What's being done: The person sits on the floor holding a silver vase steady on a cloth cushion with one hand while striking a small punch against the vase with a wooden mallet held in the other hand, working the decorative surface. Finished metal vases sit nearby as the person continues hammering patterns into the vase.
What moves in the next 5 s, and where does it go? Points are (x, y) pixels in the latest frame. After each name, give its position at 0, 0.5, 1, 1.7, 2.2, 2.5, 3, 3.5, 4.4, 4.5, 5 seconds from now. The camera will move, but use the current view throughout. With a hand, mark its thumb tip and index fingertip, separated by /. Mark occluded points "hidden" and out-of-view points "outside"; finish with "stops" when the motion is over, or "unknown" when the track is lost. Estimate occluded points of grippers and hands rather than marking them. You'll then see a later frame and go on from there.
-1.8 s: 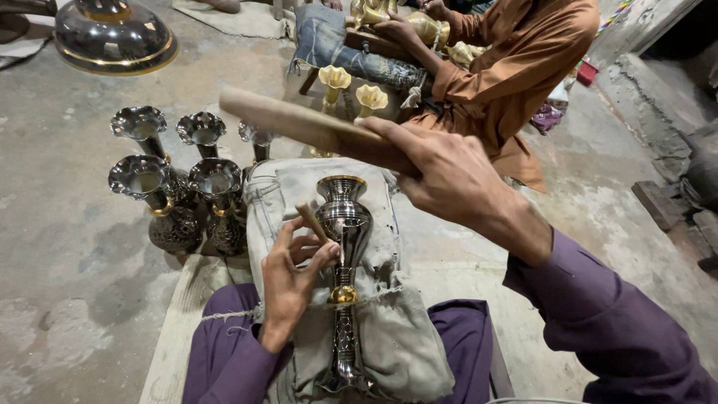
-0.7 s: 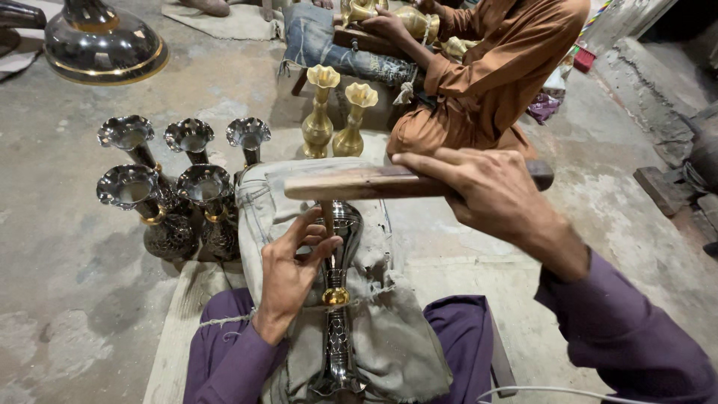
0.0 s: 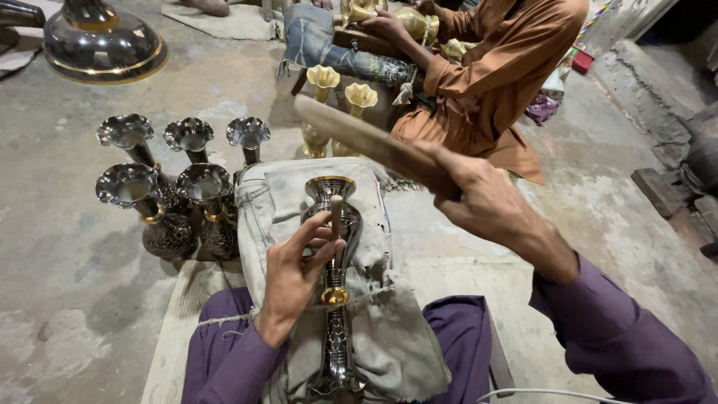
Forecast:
wooden mallet stick: (393, 155) (402, 164) (432, 198) (483, 263) (477, 255) (396, 183) (376, 165) (377, 174) (409, 181) (395, 163) (412, 178)
small engraving punch: (335, 218) (343, 218) (354, 225) (375, 260) (308, 223) (309, 222) (311, 225) (308, 230) (320, 232) (321, 231) (340, 226)
left hand: (340, 244)/(333, 214) (333, 248)/(341, 208) (342, 253)/(349, 218) (351, 273)/(373, 248) (325, 246)/(308, 218) (324, 247)/(310, 216) (327, 247)/(309, 220) (325, 248)/(308, 223) (332, 251)/(320, 219) (332, 252)/(318, 219) (339, 247)/(336, 213)
right hand: (444, 198)/(414, 153) (444, 212)/(417, 171) (446, 227)/(429, 191) (454, 266)/(457, 248) (404, 304)/(412, 282) (419, 248)/(422, 210) (428, 179)/(385, 139) (426, 179)/(386, 143) (448, 192)/(420, 156) (448, 195)/(426, 151) (461, 210)/(446, 159)

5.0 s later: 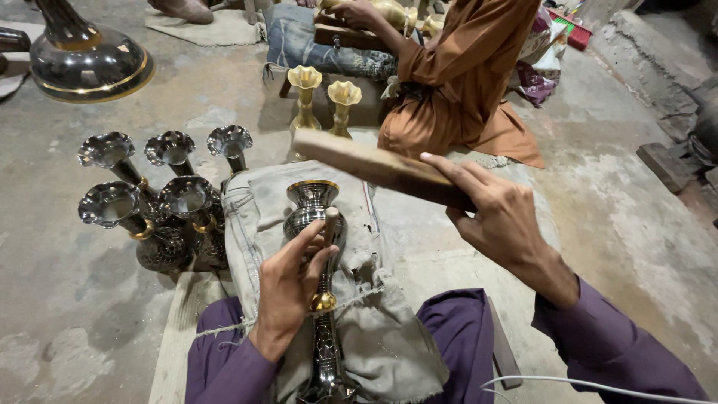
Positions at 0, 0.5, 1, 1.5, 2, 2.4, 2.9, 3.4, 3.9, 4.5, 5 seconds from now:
wooden mallet stick: (398, 175) (414, 199) (455, 219) (441, 255) (441, 229) (411, 208) (385, 179) (380, 193) (380, 175) (373, 163) (422, 182)
small engraving punch: (330, 229) (340, 223) (364, 233) (373, 247) (317, 227) (316, 226) (308, 229) (305, 236) (310, 233) (323, 230) (350, 230)
left hand: (331, 250)/(324, 216) (333, 250)/(337, 217) (350, 253)/(361, 224) (354, 260)/(372, 236) (323, 254)/(317, 219) (324, 255)/(311, 221) (320, 256)/(307, 223) (319, 258)/(300, 225) (325, 258)/(309, 226) (330, 257)/(321, 223) (338, 256)/(344, 220)
right hand: (451, 204)/(430, 154) (450, 225)/(431, 181) (449, 268)/(449, 240) (442, 285)/(451, 256) (442, 275)/(450, 240) (443, 233)/(421, 191) (431, 195)/(388, 155) (414, 196)/(373, 156) (429, 193)/(397, 154) (431, 211)/(398, 169) (439, 239)/(431, 196)

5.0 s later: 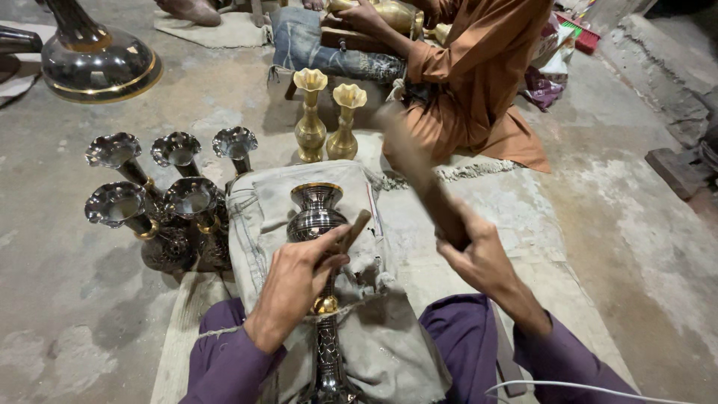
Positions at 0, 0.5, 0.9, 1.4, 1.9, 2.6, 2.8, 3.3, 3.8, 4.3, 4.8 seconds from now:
wooden mallet stick: (426, 185) (428, 259) (448, 262) (350, 382) (383, 365) (433, 242) (408, 203) (396, 178) (372, 174) (337, 172) (377, 193)
small engraving punch: (353, 232) (376, 252) (337, 232) (288, 289) (292, 289) (302, 229) (311, 230) (326, 227) (320, 227) (306, 236) (297, 241)
left hand: (342, 259)/(348, 222) (355, 268)/(372, 241) (333, 253)/(343, 222) (312, 307)/(292, 282) (314, 303)/(294, 281) (316, 254)/(300, 218) (323, 256)/(313, 220) (328, 258)/(322, 221) (328, 258)/(319, 222) (323, 263)/(305, 232) (319, 260)/(295, 232)
right hand: (443, 243)/(435, 199) (443, 294)/(450, 261) (447, 300)/(451, 277) (387, 385)/(360, 363) (354, 389)/(338, 373) (402, 302)/(406, 280) (424, 263)/(430, 221) (448, 222)/(426, 166) (429, 204)/(389, 156) (410, 193)/(370, 157) (426, 204)/(381, 162)

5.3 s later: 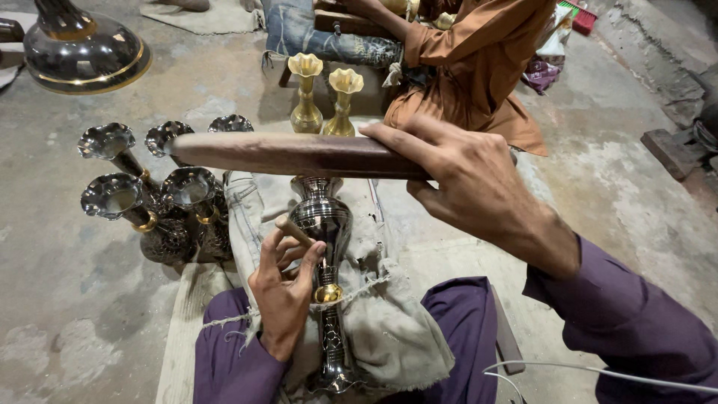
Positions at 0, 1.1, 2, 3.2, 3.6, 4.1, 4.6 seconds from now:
wooden mallet stick: (337, 156) (352, 175) (407, 196) (435, 263) (544, 244) (438, 200) (448, 193)
small engraving punch: (296, 233) (308, 230) (333, 221) (375, 246) (287, 192) (351, 204) (364, 206)
left hand: (316, 247)/(289, 222) (325, 247)/(305, 222) (327, 244)/(332, 210) (346, 256)/(383, 243) (300, 217)/(284, 182) (344, 222)/(349, 186) (350, 226)/(366, 192)
right hand: (412, 172)/(375, 133) (407, 186)/(375, 153) (445, 207)/(422, 167) (447, 292)/(453, 265) (455, 283)/(475, 261) (436, 249)/(448, 210) (457, 234)/(468, 195)

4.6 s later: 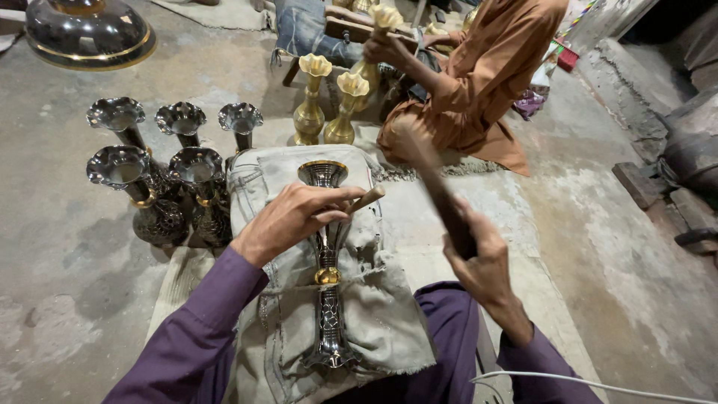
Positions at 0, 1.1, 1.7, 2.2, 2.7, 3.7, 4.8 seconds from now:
wooden mallet stick: (441, 196) (423, 182) (410, 169) (412, 228) (472, 247) (443, 222) (442, 190)
small engraving punch: (362, 201) (320, 199) (337, 198) (364, 219) (352, 186) (373, 213) (357, 198)
left hand: (347, 219)/(365, 188) (329, 216)/(316, 184) (333, 216)/(333, 184) (341, 225)/(368, 209) (342, 206)/(356, 174) (352, 220)/(374, 206) (340, 214)/(355, 184)
right hand: (446, 237)/(460, 200) (455, 187)/(422, 149) (447, 212)/(437, 161) (433, 262)/(450, 220) (393, 285)/(402, 276) (426, 270)/(440, 243) (453, 252)/(461, 209)

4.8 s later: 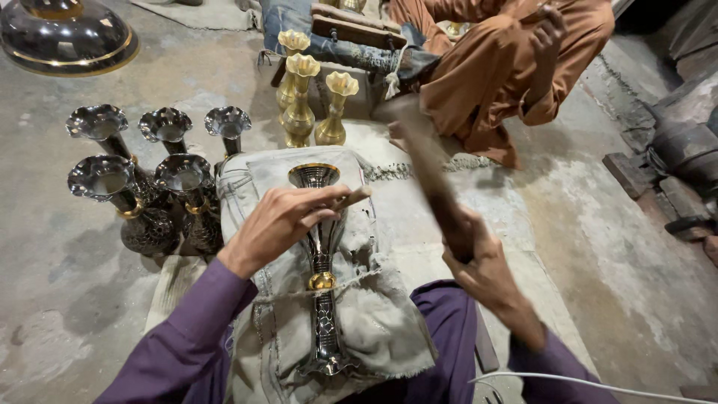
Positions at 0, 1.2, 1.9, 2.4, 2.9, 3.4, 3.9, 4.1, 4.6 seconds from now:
wooden mallet stick: (435, 189) (341, 144) (313, 166) (341, 170) (305, 164) (324, 158) (333, 138) (355, 164) (374, 173)
small engraving punch: (350, 200) (302, 196) (293, 203) (293, 198) (293, 206) (304, 198) (309, 192) (315, 193) (331, 191)
left hand: (334, 217)/(347, 186) (312, 215)/(298, 185) (314, 216)/(294, 196) (314, 212)/(292, 193) (314, 214)/(294, 197) (320, 212)/(301, 186) (319, 207)/(307, 179) (320, 210)/(310, 181) (329, 212)/(327, 178)
right hand: (448, 250)/(456, 207) (423, 171)/(390, 131) (390, 161)/(349, 133) (423, 173)/(378, 144) (404, 169)/(369, 134) (410, 167)/(376, 129) (422, 175)/(399, 134) (432, 183)/(408, 147) (443, 200)/(426, 165)

